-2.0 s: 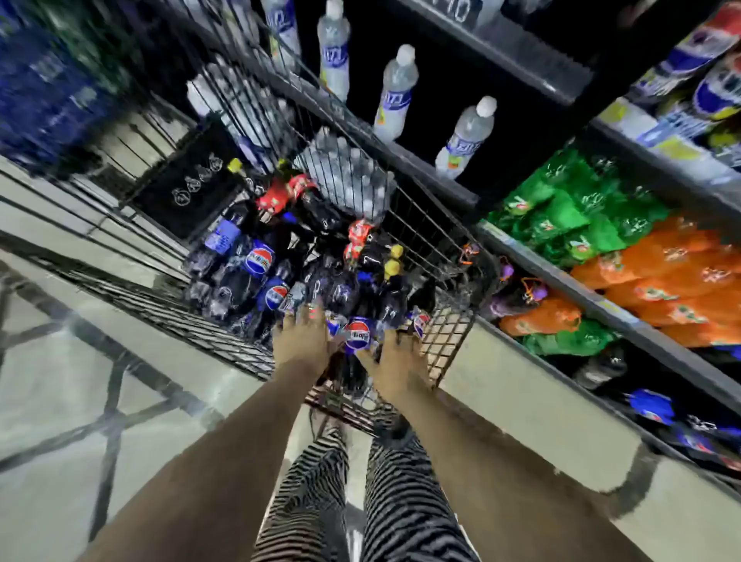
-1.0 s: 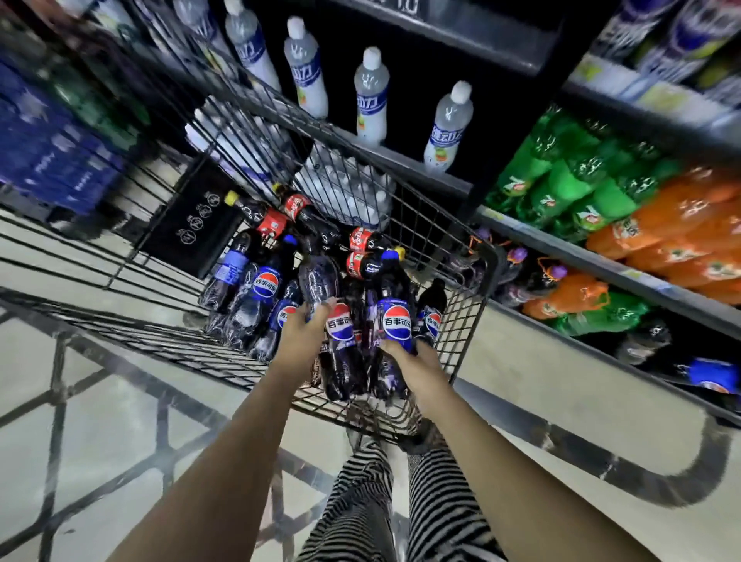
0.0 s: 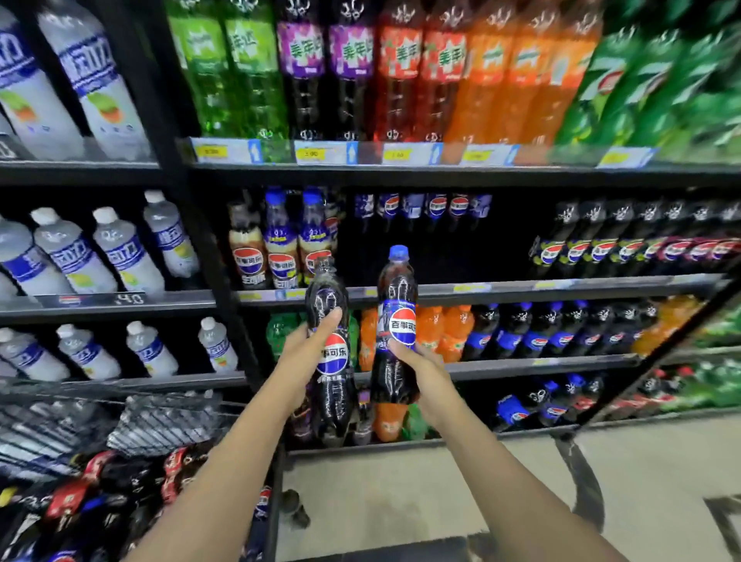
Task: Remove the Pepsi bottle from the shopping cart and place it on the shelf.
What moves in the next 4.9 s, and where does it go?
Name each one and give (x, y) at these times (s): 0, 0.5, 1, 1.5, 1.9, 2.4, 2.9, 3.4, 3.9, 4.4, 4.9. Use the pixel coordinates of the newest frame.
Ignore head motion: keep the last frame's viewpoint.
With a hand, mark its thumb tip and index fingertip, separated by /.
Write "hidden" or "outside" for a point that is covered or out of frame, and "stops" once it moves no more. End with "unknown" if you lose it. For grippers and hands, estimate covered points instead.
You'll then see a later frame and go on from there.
black-cap Pepsi bottle: (331, 350) (441, 283) (452, 248) (442, 232) (444, 231) (448, 223) (459, 213) (464, 213) stops
blue-cap Pepsi bottle: (396, 324) (498, 266) (487, 238) (477, 224) (475, 226) (476, 221) (483, 214) (486, 213) (487, 214) (493, 215) (493, 215)
left hand: (345, 306)/(338, 319) (447, 248)/(435, 270) (469, 206)/(444, 231) (458, 215)/(422, 211) (458, 225)/(436, 210) (457, 241)/(437, 222) (467, 229)/(449, 214) (472, 228)/(453, 215) (474, 227)/(451, 219) (471, 258)/(445, 232) (403, 330)/(371, 296)
right hand: (381, 345)/(382, 342) (490, 277)/(481, 282) (479, 245)/(471, 249) (460, 245)/(467, 234) (465, 250)/(473, 230) (462, 236)/(476, 227) (473, 228)/(487, 221) (476, 225)/(491, 218) (475, 230)/(499, 224) (479, 261)/(491, 239) (408, 332)/(413, 300)

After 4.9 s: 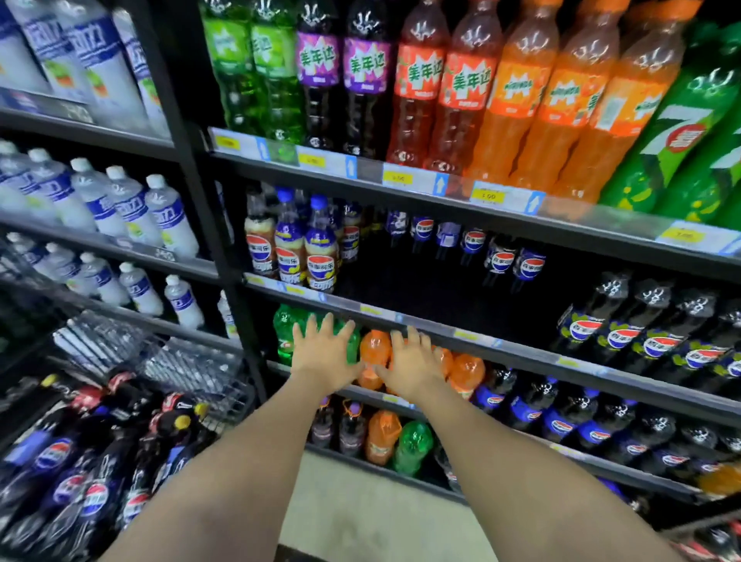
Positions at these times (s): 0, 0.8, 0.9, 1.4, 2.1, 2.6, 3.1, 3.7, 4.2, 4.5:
black-cap Pepsi bottle with dark label: hidden (126, 517) (126, 517) (126, 517) (123, 504) (108, 462) (224, 410) (401, 343) (437, 264) (440, 267)
black-cap Pepsi bottle with patterned label: hidden (177, 500) (177, 500) (177, 500) (165, 493) (155, 454) (283, 418) (485, 386) (499, 280) (490, 283)
left hand: (367, 359)/(351, 314) (93, 437)/(87, 404) (88, 452)/(85, 418) (122, 463)/(107, 441) (125, 460)/(112, 452) (106, 413)/(103, 407) (228, 384)/(221, 372) (429, 327)/(405, 296) (460, 267)/(434, 233) (467, 266)/(437, 235)
right hand: (374, 363)/(396, 332) (124, 438)/(170, 413) (126, 451)/(171, 427) (147, 470)/(204, 435) (139, 483)/(179, 471) (133, 449)/(165, 436) (266, 403)/(296, 409) (473, 356)/(512, 356) (485, 270)/(516, 271) (475, 280)/(514, 273)

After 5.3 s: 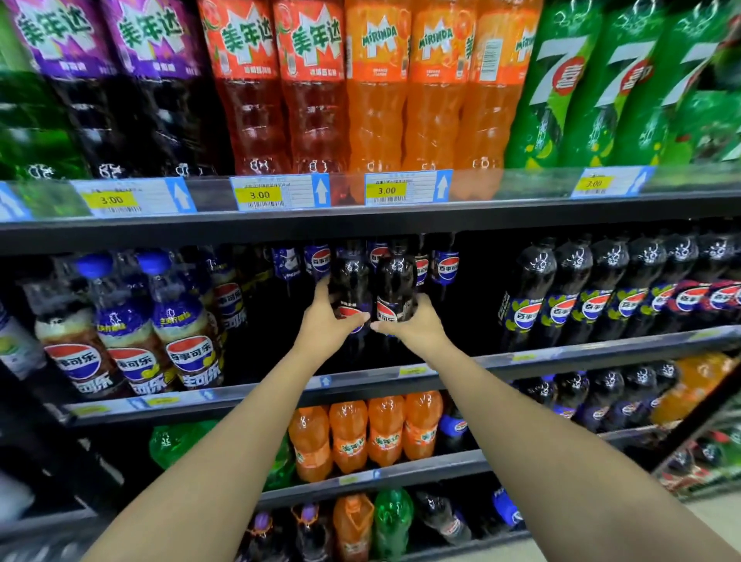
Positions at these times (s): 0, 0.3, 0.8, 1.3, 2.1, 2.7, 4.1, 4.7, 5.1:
black-cap Pepsi bottle with dark label: (351, 301) (353, 302) (351, 281) (352, 277) stops
black-cap Pepsi bottle with patterned label: (394, 299) (391, 295) (385, 280) (385, 274) stops
left hand: (368, 315)/(334, 275) (365, 325)/(340, 292) (362, 294)/(335, 271) (363, 292)/(336, 271) (362, 281)/(332, 264) (361, 318)/(327, 297) outside outside outside
right hand: (371, 326)/(403, 297) (375, 318)/(395, 300) (372, 297)/(396, 283) (374, 296)/(395, 289) (374, 287)/(398, 283) (380, 322)/(414, 309) outside outside outside

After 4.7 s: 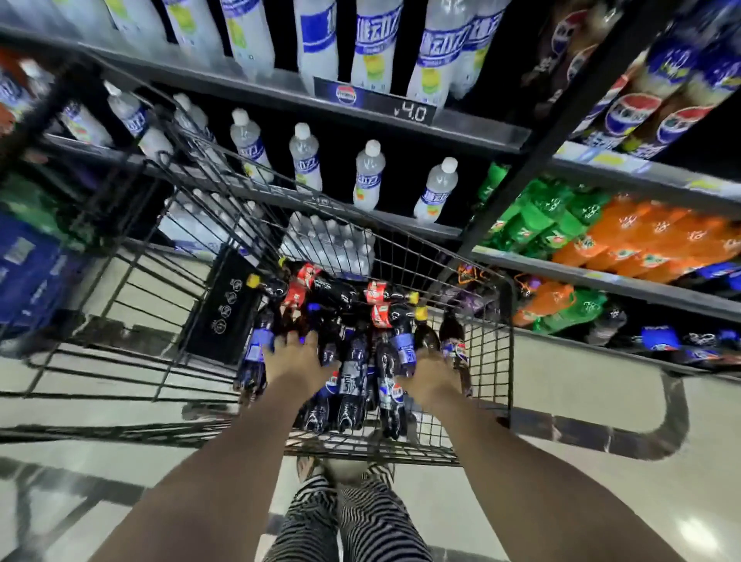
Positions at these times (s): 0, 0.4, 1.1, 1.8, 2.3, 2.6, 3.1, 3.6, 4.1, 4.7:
black-cap Pepsi bottle with patterned label: (353, 382) (353, 382) (357, 381) (361, 385) (359, 371) (374, 329) (401, 274) (624, 385) outside outside
black-cap Pepsi bottle with patterned label: (390, 388) (390, 388) (389, 383) (400, 384) (415, 373) (430, 349) (518, 310) (739, 382) outside outside
left hand: (341, 358)/(311, 327) (378, 373)/(351, 342) (375, 352)/(350, 332) (376, 367)/(364, 344) (374, 350)/(363, 326) (384, 308)/(381, 280) (387, 220)/(412, 224) outside/(724, 340) outside outside
right hand: (394, 374)/(420, 357) (387, 390)/(405, 399) (374, 409)/(388, 404) (384, 407)/(400, 411) (397, 395)/(415, 397) (406, 373)/(429, 375) (489, 346)/(517, 346) (736, 439)/(736, 431) outside outside

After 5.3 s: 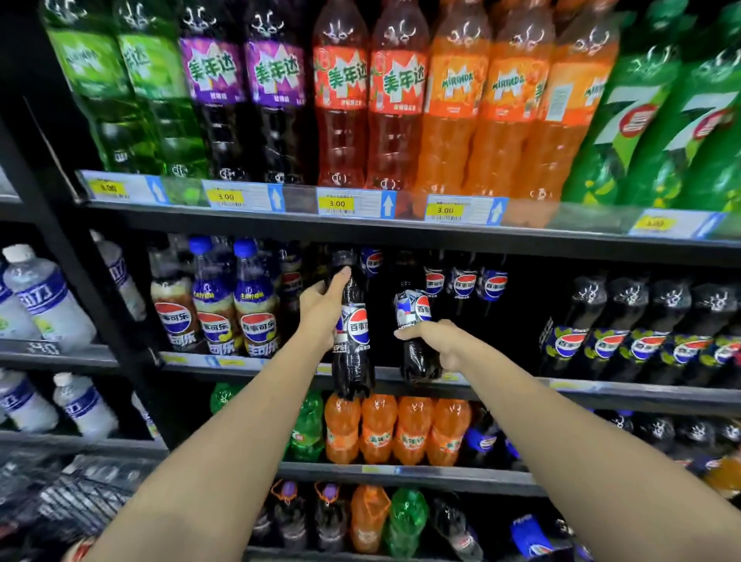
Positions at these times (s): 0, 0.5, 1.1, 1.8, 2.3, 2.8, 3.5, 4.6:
black-cap Pepsi bottle with patterned label: (351, 324) (351, 305) (348, 304) (341, 308) (344, 296) (341, 281) (340, 272) (340, 268)
black-cap Pepsi bottle with patterned label: (415, 313) (412, 302) (397, 305) (388, 312) (379, 302) (373, 284) (370, 275) (367, 272)
left hand: (346, 268)/(340, 285) (362, 253)/(343, 254) (360, 271)/(354, 263) (353, 335)/(328, 312) (354, 317)/(333, 296) (352, 301)/(330, 281) (349, 290)/(333, 272) (343, 281)/(332, 262)
right hand: (394, 330)/(429, 324) (395, 312)/(420, 309) (369, 334)/(399, 319) (378, 341)/(396, 328) (369, 327)/(386, 313) (365, 305)/(380, 296) (361, 293)/(385, 293) (361, 288)/(383, 289)

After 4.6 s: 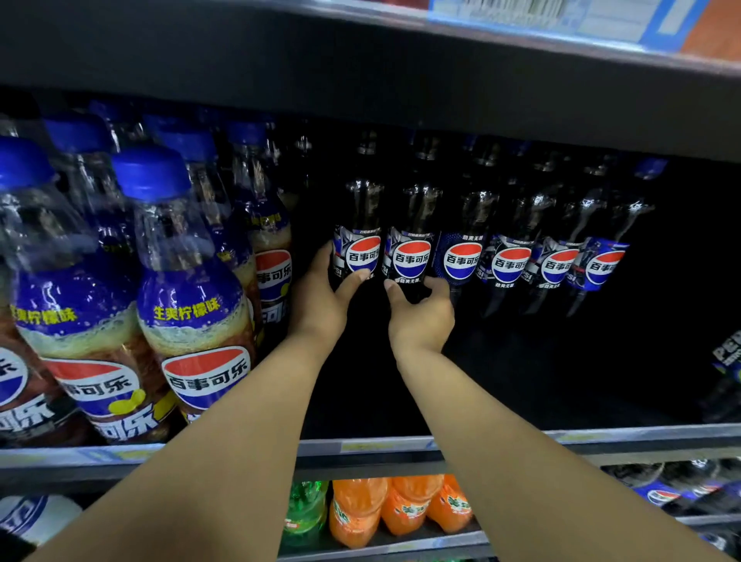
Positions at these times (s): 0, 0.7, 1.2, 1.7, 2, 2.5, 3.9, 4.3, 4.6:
left hand: (361, 266)/(337, 233) (377, 328)/(343, 319) outside unknown
right hand: (390, 277)/(423, 276) (385, 352)/(431, 327) outside unknown

